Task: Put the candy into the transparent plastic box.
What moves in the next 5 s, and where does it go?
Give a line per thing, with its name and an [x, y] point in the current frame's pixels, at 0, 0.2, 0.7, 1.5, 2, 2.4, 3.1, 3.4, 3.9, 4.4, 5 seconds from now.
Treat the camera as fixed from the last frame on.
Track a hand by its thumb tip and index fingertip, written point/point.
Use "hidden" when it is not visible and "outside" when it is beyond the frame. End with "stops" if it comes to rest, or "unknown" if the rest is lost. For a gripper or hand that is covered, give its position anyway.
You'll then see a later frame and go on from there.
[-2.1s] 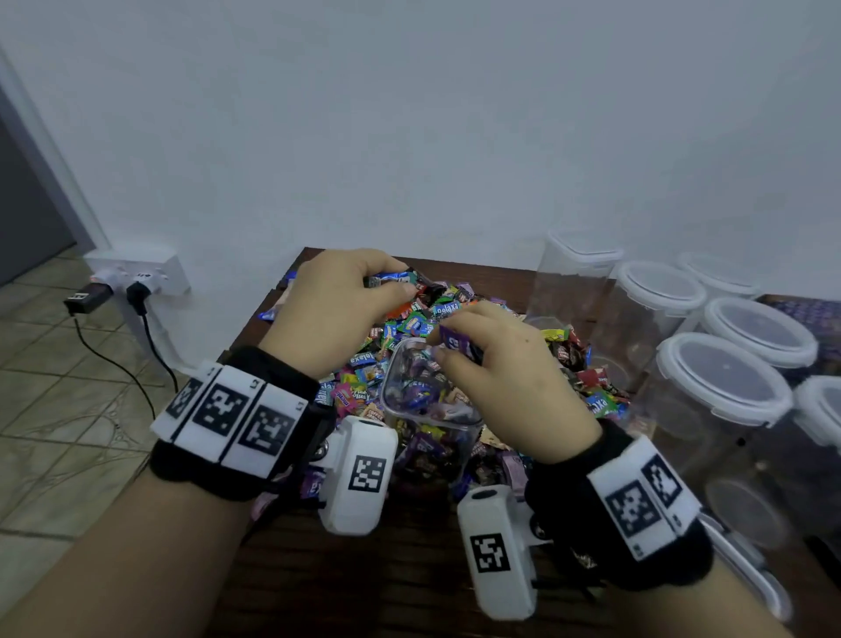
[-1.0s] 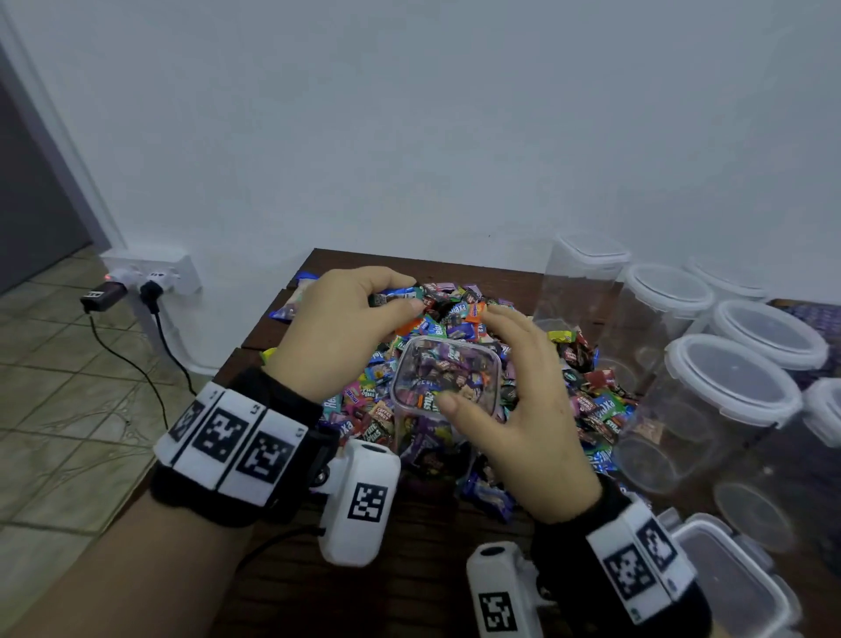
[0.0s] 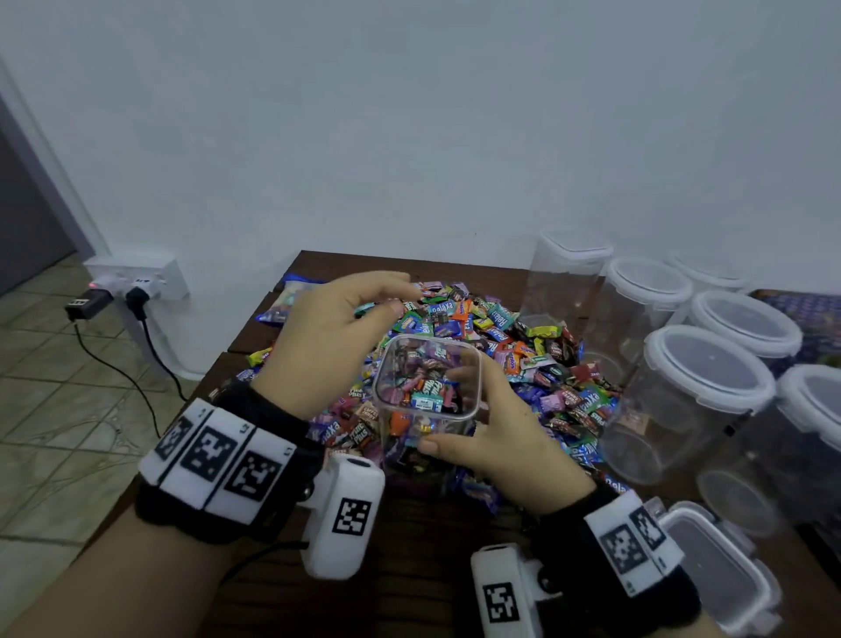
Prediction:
handful of wrapped candies: hidden hidden hidden [354, 400] [351, 367] [346, 310] [375, 313] [387, 316] [419, 351] hidden hidden
handful of wrapped candies: hidden hidden hidden [486, 421] [495, 395] [506, 309] [428, 362] hidden hidden hidden hidden
left hand: [399, 302]/[427, 296] [364, 348]/[384, 325] [362, 461]/[376, 367] [352, 396]/[347, 406] [357, 365]/[357, 352] [356, 311]/[364, 293] [387, 316]/[390, 286] [396, 319]/[402, 287] [435, 349]/[449, 318] [410, 338]/[421, 320] [362, 412]/[332, 347]
right hand: [421, 438]/[446, 355] [462, 475]/[465, 378] [470, 474]/[454, 384] [501, 421]/[477, 422] [503, 391]/[490, 396] [505, 318]/[483, 302] [430, 358]/[415, 336] [425, 389]/[462, 304] [423, 433]/[452, 352] [420, 436]/[449, 351] [488, 426]/[517, 363]

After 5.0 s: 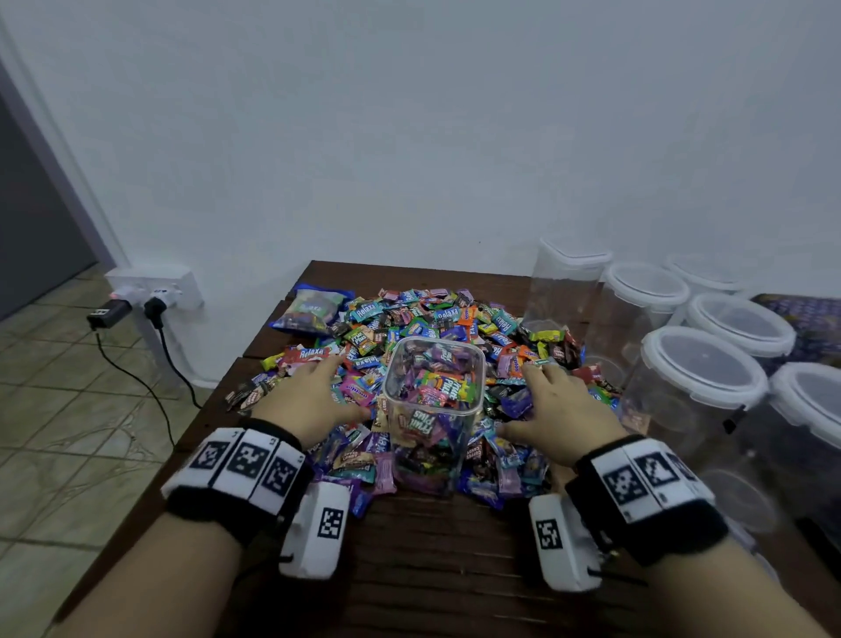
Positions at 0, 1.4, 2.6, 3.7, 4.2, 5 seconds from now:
handful of wrapped candies: hidden [355, 372] [365, 312] [453, 370] [453, 377] hidden
handful of wrapped candies: hidden [522, 376] [444, 350] hidden hidden hidden
left hand: [372, 412]/[342, 351] [348, 379]/[352, 393] [373, 324]/[385, 326] [456, 355]/[470, 358] [446, 340]/[446, 350] [374, 366]/[377, 337]
right hand: [493, 424]/[520, 364] [523, 377]/[514, 373] [424, 361]/[412, 321] [423, 427]/[447, 352] [418, 425]/[447, 352] [487, 443]/[485, 367]

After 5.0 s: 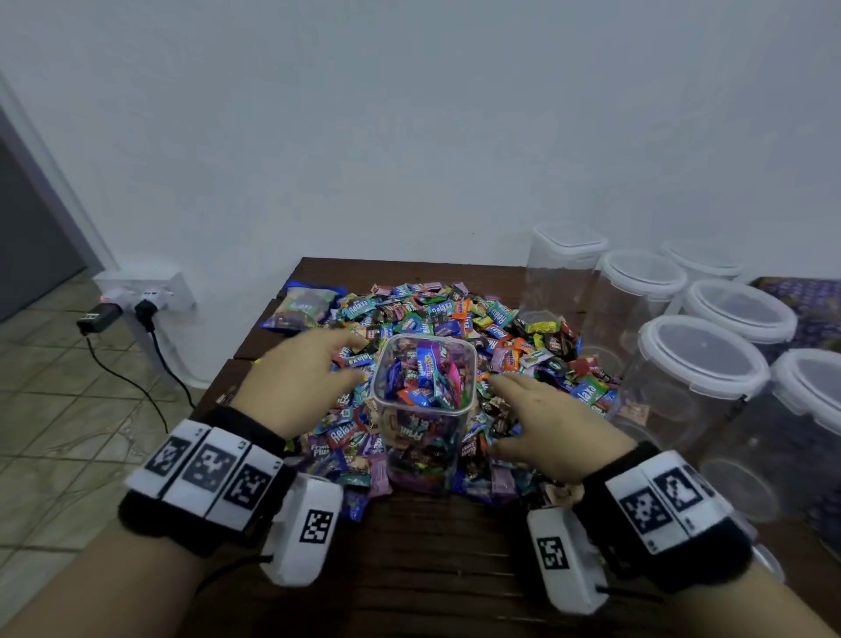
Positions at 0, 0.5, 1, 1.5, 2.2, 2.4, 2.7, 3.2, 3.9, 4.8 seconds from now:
handful of wrapped candies: hidden hidden [355, 422] [356, 390] [360, 313] [368, 314] [392, 322] [440, 357] hidden hidden
handful of wrapped candies: hidden hidden [494, 417] [505, 391] [410, 347] [408, 355] hidden hidden hidden hidden
left hand: [364, 365]/[367, 335] [354, 457]/[369, 407] [340, 424]/[354, 427] [351, 392]/[361, 396] [369, 318]/[390, 310] [378, 319]/[399, 308] [400, 327]/[420, 316] [438, 346]/[461, 316] [463, 358]/[466, 352] [447, 425]/[433, 300]
right hand: [482, 440]/[479, 362] [493, 452]/[470, 413] [512, 425]/[494, 422] [510, 393]/[499, 393] [426, 349]/[396, 333] [433, 357]/[400, 338] [446, 364]/[456, 301] [417, 423]/[437, 348] [448, 480]/[465, 385] [463, 417]/[475, 375]

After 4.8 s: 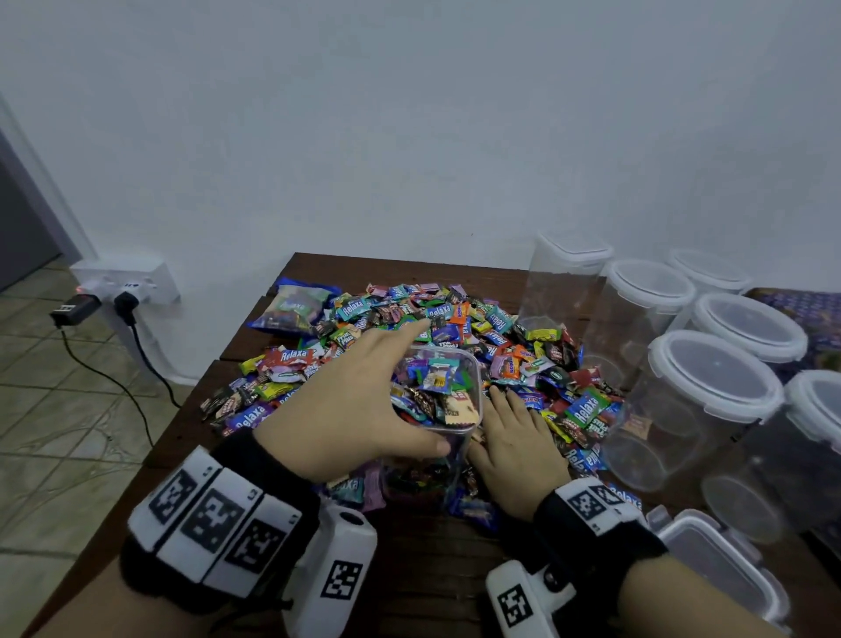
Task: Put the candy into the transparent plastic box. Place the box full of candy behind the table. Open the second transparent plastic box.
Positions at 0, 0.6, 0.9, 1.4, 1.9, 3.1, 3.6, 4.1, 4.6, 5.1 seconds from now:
clear square plastic box: [431, 421] [373, 240] [377, 223] [383, 225] hidden [374, 239] stops
clear square plastic box: [559, 288] [559, 288] [559, 288] [559, 288] [559, 288] [546, 279] [495, 314] [439, 457] [432, 477] [429, 488]
square clip-lock lid: [576, 246] [576, 246] [576, 246] [576, 246] [576, 246] [563, 225] [507, 247] [446, 378] [435, 403] [436, 424]
left hand: [451, 445]/[438, 309] [392, 225]/[344, 154] [389, 203]/[339, 159] [394, 202]/[339, 190] [435, 197]/[395, 156] [570, 251]/[525, 191] [526, 294]/[451, 187] [434, 444]/[383, 281] [415, 477]/[400, 341] [404, 500]/[383, 345]
right hand: [462, 429]/[475, 384] [458, 424]/[476, 384] [470, 424]/[474, 383] [472, 419]/[472, 378] [460, 419]/[474, 386] [462, 434]/[478, 389] [463, 432]/[477, 388] [462, 427]/[473, 387] [463, 428]/[475, 385] [486, 409]/[490, 375]

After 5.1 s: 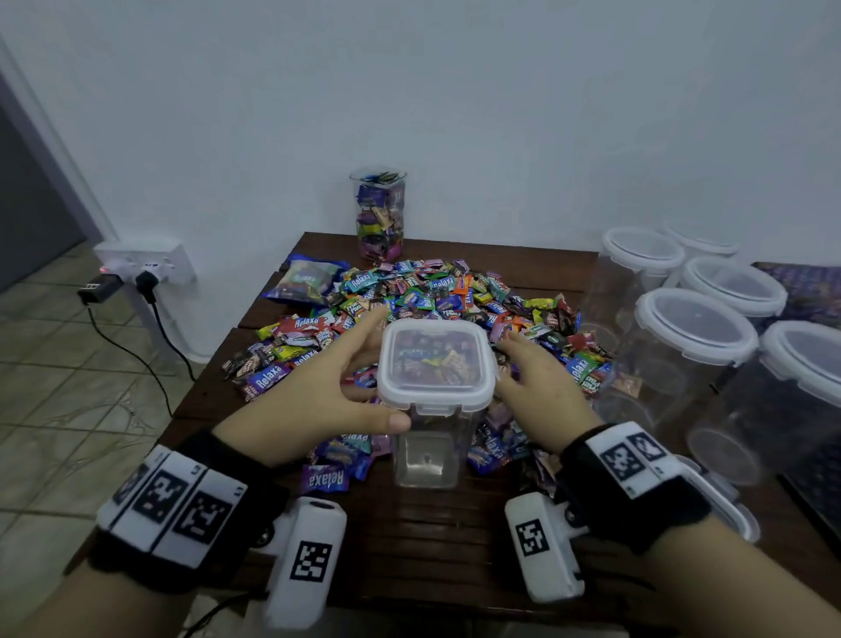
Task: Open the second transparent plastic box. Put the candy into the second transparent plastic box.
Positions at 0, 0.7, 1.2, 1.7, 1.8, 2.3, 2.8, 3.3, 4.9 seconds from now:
clear square plastic box: [431, 424] [432, 429] [430, 430] [434, 434] [434, 434] [436, 433] [437, 431] [438, 407] [440, 404]
square clip-lock lid: [436, 362] [437, 362] [434, 361] [440, 363] [440, 364] [443, 362] [447, 358] [449, 285] [548, 286]
left hand: [407, 420]/[388, 298] [401, 342]/[390, 373] [400, 327]/[389, 359] [385, 335]/[386, 384] [391, 333]/[385, 381] [408, 338]/[391, 373] [428, 401]/[410, 334] [452, 433]/[434, 345] [385, 414]/[388, 352]
right hand: [485, 363]/[489, 335] [451, 333]/[481, 374] [451, 337]/[452, 344] [474, 342]/[475, 363] [469, 344]/[475, 364] [475, 354]/[501, 369] [487, 348]/[521, 365] [509, 259]/[531, 305] [427, 335]/[426, 289]

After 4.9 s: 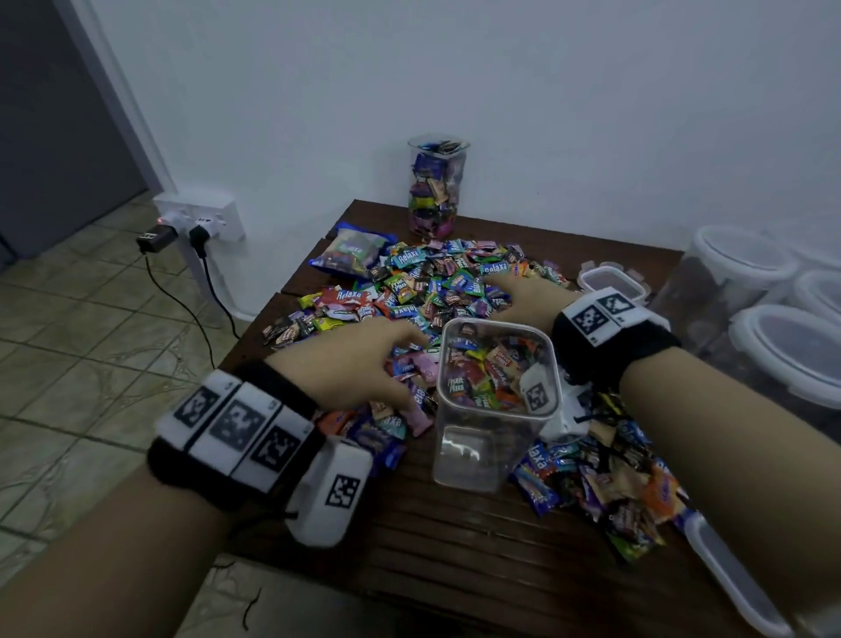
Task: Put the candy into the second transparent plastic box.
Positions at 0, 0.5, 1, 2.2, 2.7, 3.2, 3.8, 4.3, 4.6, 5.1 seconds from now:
handful of wrapped candies: hidden hidden hidden [447, 291] [445, 283] [451, 284] [515, 317] hidden hidden hidden
handful of wrapped candies: hidden hidden hidden [629, 300] [527, 347] [488, 471] hidden hidden hidden hidden
right hand: [475, 325]/[478, 274] [479, 367]/[462, 305] [495, 335]/[499, 339] [596, 312]/[570, 297] [503, 360]/[476, 330] [500, 358]/[511, 294] [475, 422]/[516, 343] [479, 426]/[518, 351] [496, 452]/[511, 349] [535, 481]/[560, 379]

